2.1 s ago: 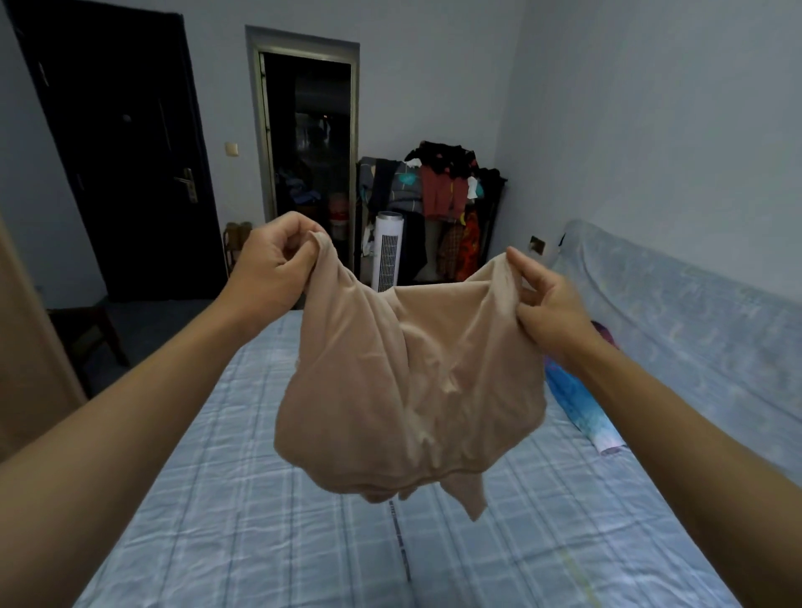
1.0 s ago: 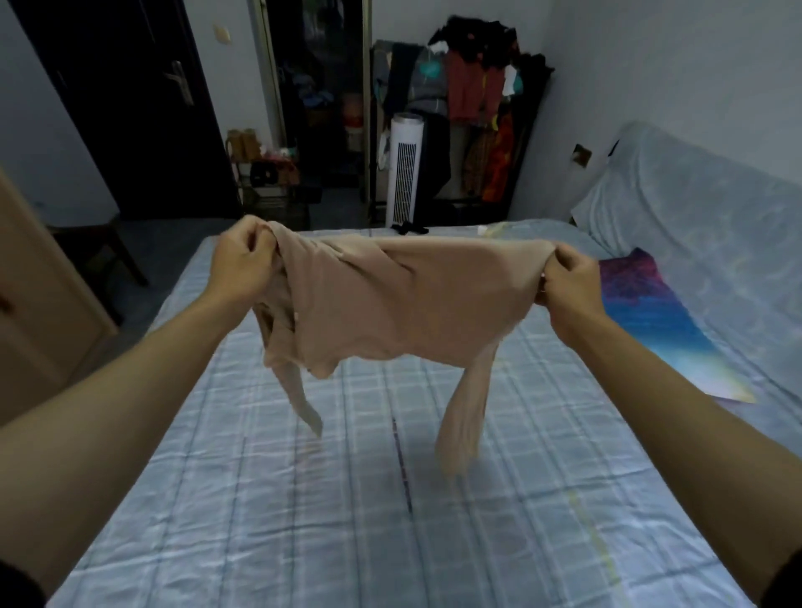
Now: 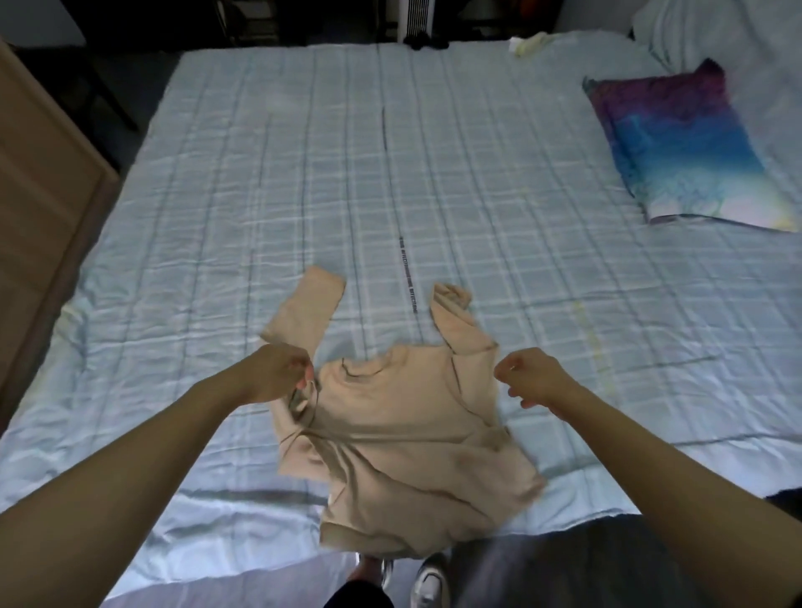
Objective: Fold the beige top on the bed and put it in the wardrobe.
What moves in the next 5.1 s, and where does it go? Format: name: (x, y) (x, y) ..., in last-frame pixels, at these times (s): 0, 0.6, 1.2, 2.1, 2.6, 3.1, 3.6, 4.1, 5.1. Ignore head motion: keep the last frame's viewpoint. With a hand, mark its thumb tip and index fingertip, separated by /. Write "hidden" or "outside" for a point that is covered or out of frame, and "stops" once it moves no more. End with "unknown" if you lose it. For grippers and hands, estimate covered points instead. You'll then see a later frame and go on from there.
beige long-sleeved top: (403, 449) (403, 449) (389, 441) outside outside outside outside outside (332, 91)
left hand: (296, 371)/(306, 385) (325, 358)/(326, 364) (333, 363)/(332, 360) unknown
right hand: (497, 370)/(496, 377) (417, 350)/(414, 350) (407, 351)/(408, 353) unknown

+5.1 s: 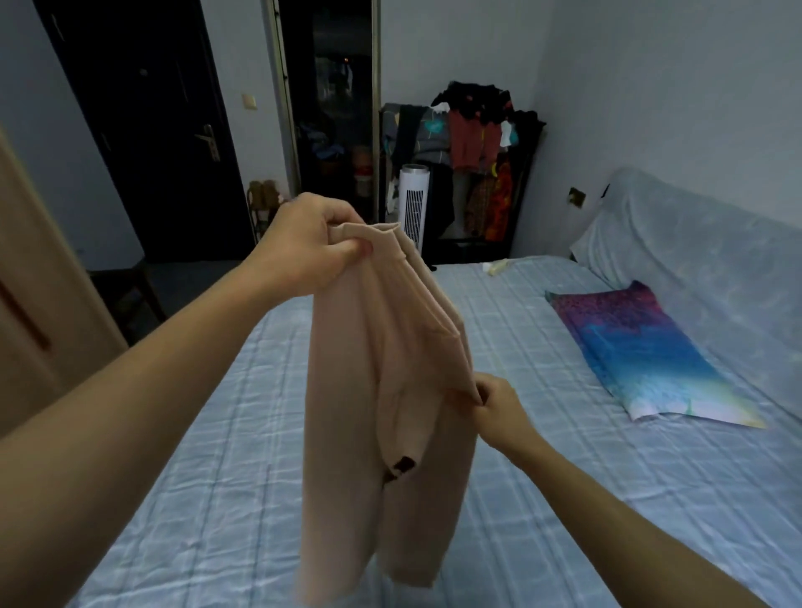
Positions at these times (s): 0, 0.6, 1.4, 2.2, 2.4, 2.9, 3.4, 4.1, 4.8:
beige long-sleeved top: (382, 414) (416, 330) (431, 456) outside outside outside outside outside outside
left hand: (372, 235)/(376, 236) (372, 222)/(374, 224) (379, 452)/(379, 449) outside outside (491, 552)/(492, 535) (507, 527)/(504, 518) (526, 508)/(516, 507) (544, 523)/(537, 511)
right hand: (460, 400)/(469, 410) (504, 287)/(486, 281) (525, 450)/(502, 438) outside outside (565, 570)/(579, 571) (558, 547)/(550, 550) (564, 553)/(571, 533) (574, 546)/(578, 537)

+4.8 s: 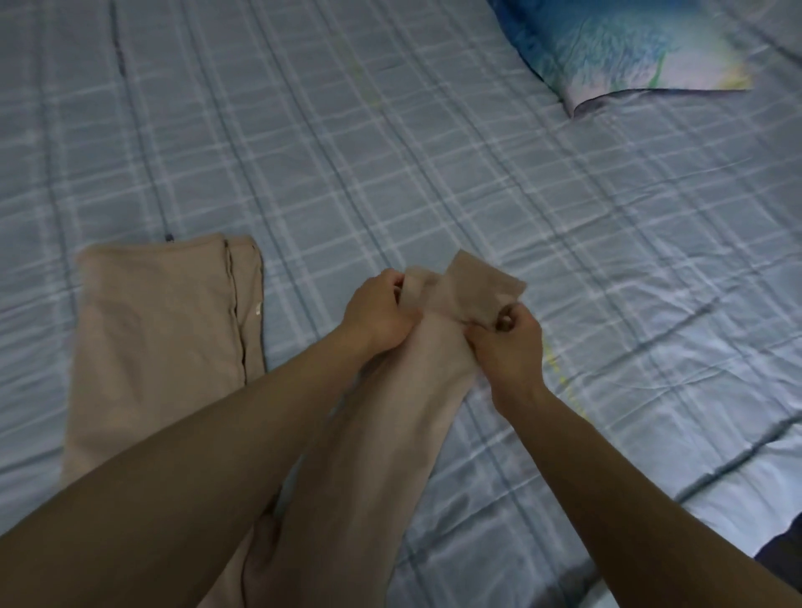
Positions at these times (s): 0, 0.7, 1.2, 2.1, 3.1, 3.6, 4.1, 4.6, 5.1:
beige long-sleeved top: (282, 527) (267, 529) (158, 468) (194, 495) (191, 508) (151, 527) (66, 454) (186, 360) (187, 356)
left hand: (420, 305)/(411, 289) (440, 300)/(420, 286) (151, 237)/(149, 209) (144, 449)/(157, 409) outside outside outside (116, 312)/(120, 289) (137, 352)/(142, 312)
right hand: (470, 330)/(477, 313) (409, 325)/(414, 277) (190, 308)/(166, 266) (167, 468)/(197, 408) outside outside (86, 430)/(91, 456) (152, 288)/(175, 259) (153, 339)/(169, 287)

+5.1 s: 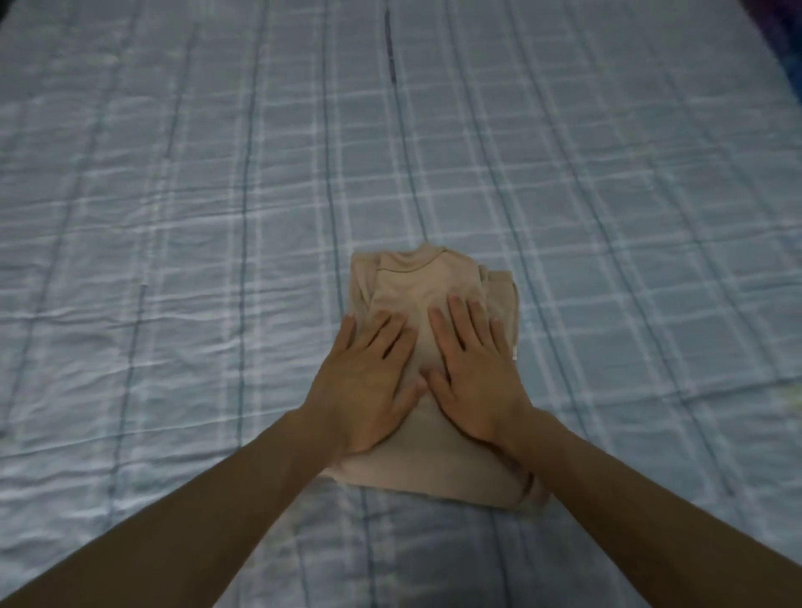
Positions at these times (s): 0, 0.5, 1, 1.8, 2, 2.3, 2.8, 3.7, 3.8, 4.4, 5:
beige long-sleeved top: (424, 376) (429, 374) (404, 513) (409, 412) (410, 408) (415, 423) (411, 422) hidden hidden hidden hidden
left hand: (422, 375)/(411, 327) (366, 454)/(395, 427) outside/(362, 584) (399, 409)/(400, 360) (401, 404)/(400, 355) (395, 492)/(400, 407) (331, 465)/(385, 401) unknown
right hand: (427, 362)/(437, 309) (477, 484)/(457, 435) outside/(458, 596) (406, 413)/(423, 360) (406, 410)/(421, 355) (417, 491)/(427, 403) (427, 478)/(421, 396) unknown

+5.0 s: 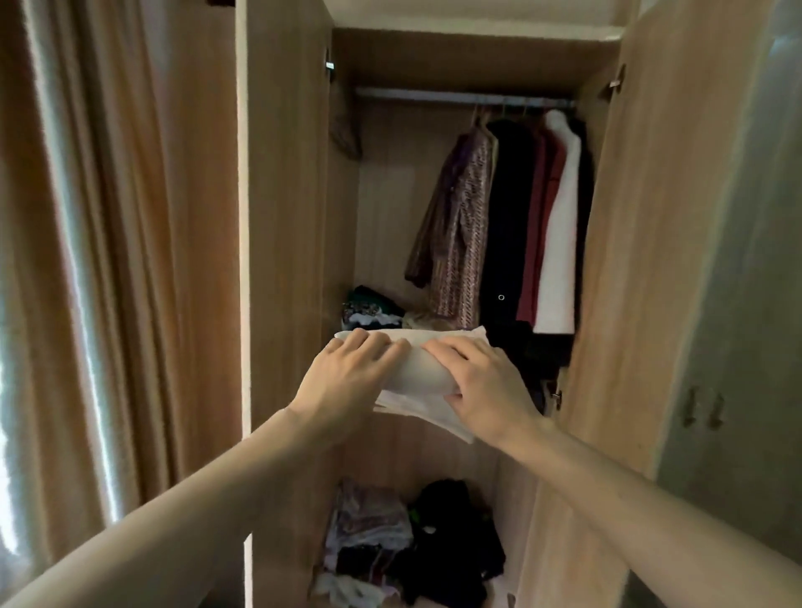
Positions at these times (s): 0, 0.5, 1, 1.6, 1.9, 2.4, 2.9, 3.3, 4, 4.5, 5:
beige long-sleeved top: (416, 374) (364, 349) (415, 308) (395, 314) (386, 319) (390, 324) (382, 371) stops
left hand: (367, 390)/(398, 348) (326, 366)/(350, 334) (382, 318)/(400, 295) (369, 323)/(386, 305) (365, 324)/(380, 309) (374, 333)/(384, 325) (373, 381)/(379, 377) (365, 392)/(378, 374) (380, 375)/(378, 364) (378, 363)/(377, 357) (386, 348)/(382, 334)
right hand: (450, 396)/(430, 346) (393, 368)/(376, 329) (429, 324)/(420, 295) (409, 324)/(401, 303) (403, 328)/(394, 309) (403, 335)/(397, 323) (395, 392)/(387, 380) (390, 387)/(386, 372) (382, 374)/(389, 364) (382, 366)/(389, 362) (399, 361)/(402, 346)

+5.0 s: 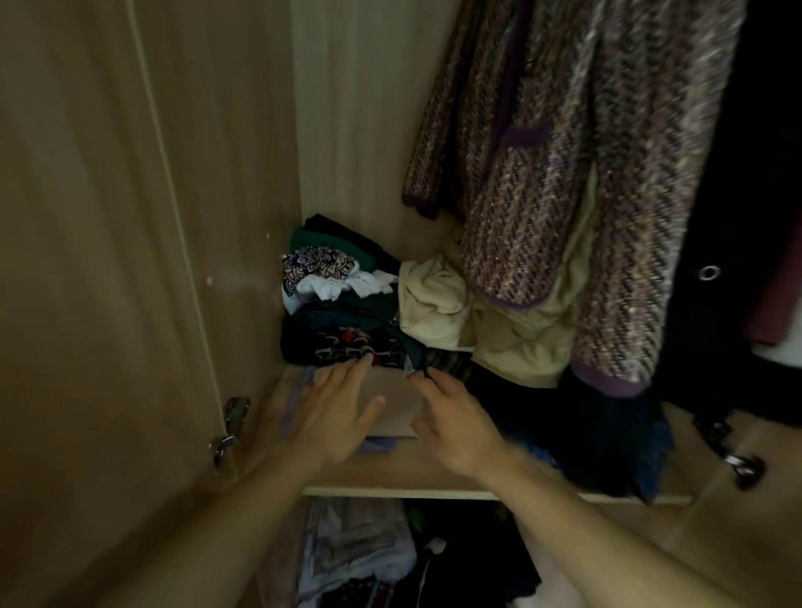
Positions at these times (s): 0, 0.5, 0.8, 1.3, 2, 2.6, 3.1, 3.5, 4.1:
light wooden wardrobe door: (767, 527) (767, 527) (767, 527) (767, 527) (767, 527) outside outside outside (751, 303)
left hand: (381, 392)/(368, 349) (515, 400)/(479, 345) (759, 550)/(649, 441) outside unknown
right hand: (413, 417)/(414, 372) (573, 475)/(571, 403) (781, 583)/(770, 483) outside unknown

